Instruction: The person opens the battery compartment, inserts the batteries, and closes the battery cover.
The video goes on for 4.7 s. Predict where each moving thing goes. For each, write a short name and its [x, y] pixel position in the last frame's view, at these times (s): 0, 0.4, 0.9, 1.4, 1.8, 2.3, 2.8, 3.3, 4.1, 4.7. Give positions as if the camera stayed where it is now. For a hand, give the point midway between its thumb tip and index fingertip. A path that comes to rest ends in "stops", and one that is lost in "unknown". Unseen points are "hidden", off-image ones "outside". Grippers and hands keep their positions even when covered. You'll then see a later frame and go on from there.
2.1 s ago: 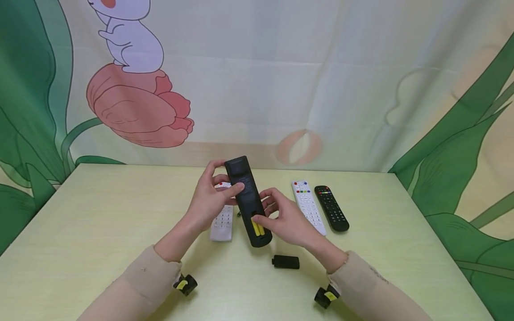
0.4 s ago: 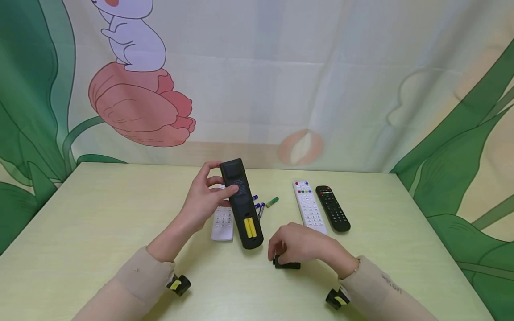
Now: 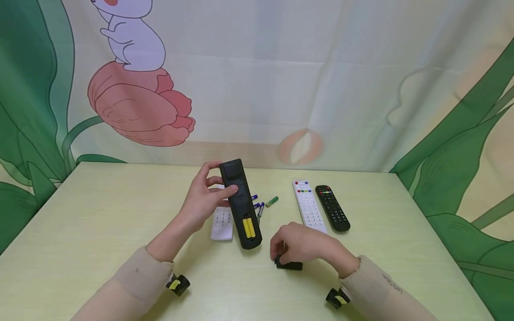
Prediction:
black battery cover: [288, 264] [289, 260] [280, 249] [270, 238] [261, 231] [258, 232] stops
right hand: [270, 250] [270, 243] [266, 231] [260, 222] [255, 218] [252, 217] [252, 218] [252, 215] [254, 202] [255, 201]

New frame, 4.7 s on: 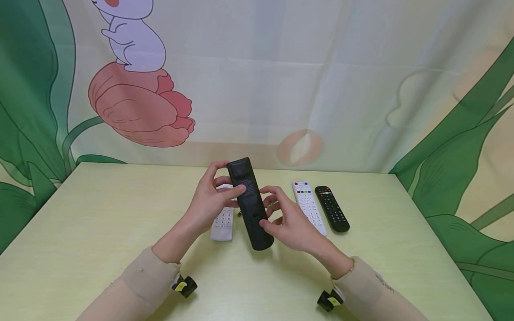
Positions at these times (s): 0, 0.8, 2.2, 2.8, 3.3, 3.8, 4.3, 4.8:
long black remote control: [251, 204] [249, 202] [250, 196] [251, 192] [250, 192] [238, 187] [220, 189] [204, 192]
left hand: [236, 174] [233, 173] [237, 173] [241, 171] [239, 169] [229, 165] [218, 165] [208, 168]
right hand: [254, 201] [254, 205] [251, 204] [249, 202] [248, 203] [250, 210] [258, 219] [259, 222]

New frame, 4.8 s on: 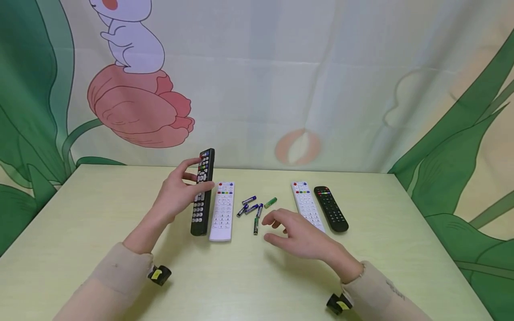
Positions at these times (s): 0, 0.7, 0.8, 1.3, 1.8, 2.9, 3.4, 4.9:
long black remote control: [202, 193] [191, 204] [190, 205] [186, 210] [186, 212] [186, 199] stops
white remote control with QR code: [222, 211] [222, 211] [222, 211] [222, 211] [222, 211] [222, 211] [223, 213] [230, 199]
left hand: [206, 169] [200, 181] [200, 182] [197, 186] [196, 190] [221, 196] [228, 200] [231, 184]

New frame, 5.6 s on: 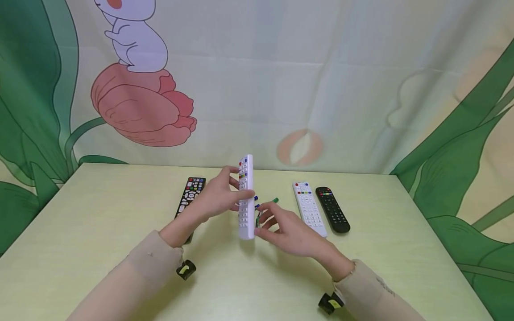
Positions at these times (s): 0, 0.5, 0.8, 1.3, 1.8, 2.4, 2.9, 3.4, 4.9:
left hand: [242, 179] [244, 177] [244, 176] [243, 176] [239, 170] stops
right hand: [251, 214] [250, 209] stops

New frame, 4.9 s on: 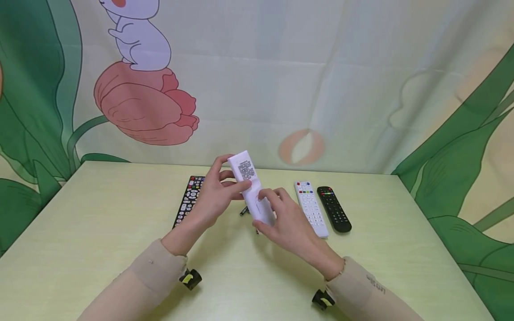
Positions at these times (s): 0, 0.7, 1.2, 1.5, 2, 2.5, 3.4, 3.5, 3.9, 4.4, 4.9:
white remote control with QR code: [251, 190] [251, 189] [250, 190] [248, 190] [244, 192] [242, 191] [230, 192] [229, 193] stops
white battery cover: [264, 210] [264, 208] [264, 208] [265, 208] [271, 214] [275, 222] [277, 232] [277, 232] [277, 233] [281, 237] [286, 242]
left hand: [240, 168] [240, 167] [240, 167] [238, 168] [233, 168] [231, 167] [222, 169] [221, 169] stops
right hand: [252, 205] [254, 202] [254, 201] [255, 202] [261, 207] [264, 217] [268, 226] [268, 227] [263, 224] [256, 219] [249, 213]

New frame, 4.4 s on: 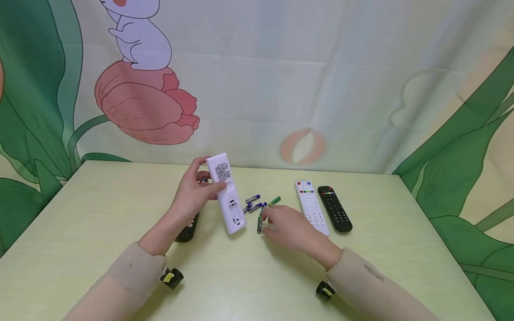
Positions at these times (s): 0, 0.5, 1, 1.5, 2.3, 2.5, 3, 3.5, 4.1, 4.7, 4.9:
white remote control with QR code: [226, 193] [226, 194] [227, 194] [225, 193] [226, 193] [226, 194] [230, 195] [233, 197] [238, 195] stops
green and black battery: [259, 225] [259, 225] [259, 223] [256, 221] [259, 213] [260, 211] [258, 206] [255, 208] [250, 211] stops
left hand: [218, 169] [218, 169] [218, 169] [217, 169] [218, 169] [218, 169] [221, 170] [225, 172] [228, 172] stops
right hand: [256, 219] [250, 213] [249, 217] [246, 218] [250, 209] [251, 207] [247, 203] [243, 204] stops

